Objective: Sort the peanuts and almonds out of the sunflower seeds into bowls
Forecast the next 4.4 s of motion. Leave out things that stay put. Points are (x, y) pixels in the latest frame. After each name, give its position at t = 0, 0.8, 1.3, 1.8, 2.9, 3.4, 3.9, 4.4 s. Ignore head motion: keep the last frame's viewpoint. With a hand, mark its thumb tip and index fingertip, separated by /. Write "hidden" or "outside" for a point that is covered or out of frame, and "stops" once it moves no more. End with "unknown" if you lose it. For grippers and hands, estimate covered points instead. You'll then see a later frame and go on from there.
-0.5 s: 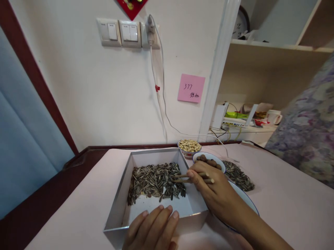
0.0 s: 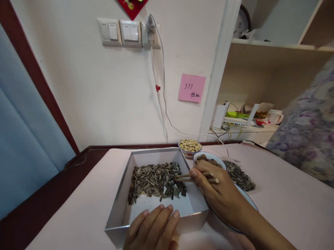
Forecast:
pair of wooden chopsticks: (197, 178) (272, 166) (277, 168) (200, 176) (204, 174) (273, 159) (201, 178) (187, 181)
right hand: (191, 168)/(199, 185) (265, 156)/(252, 164) (268, 156)/(250, 159) (191, 168)/(196, 181) (198, 167)/(201, 180) (265, 149)/(260, 159) (198, 169)/(200, 185) (184, 172)/(189, 187)

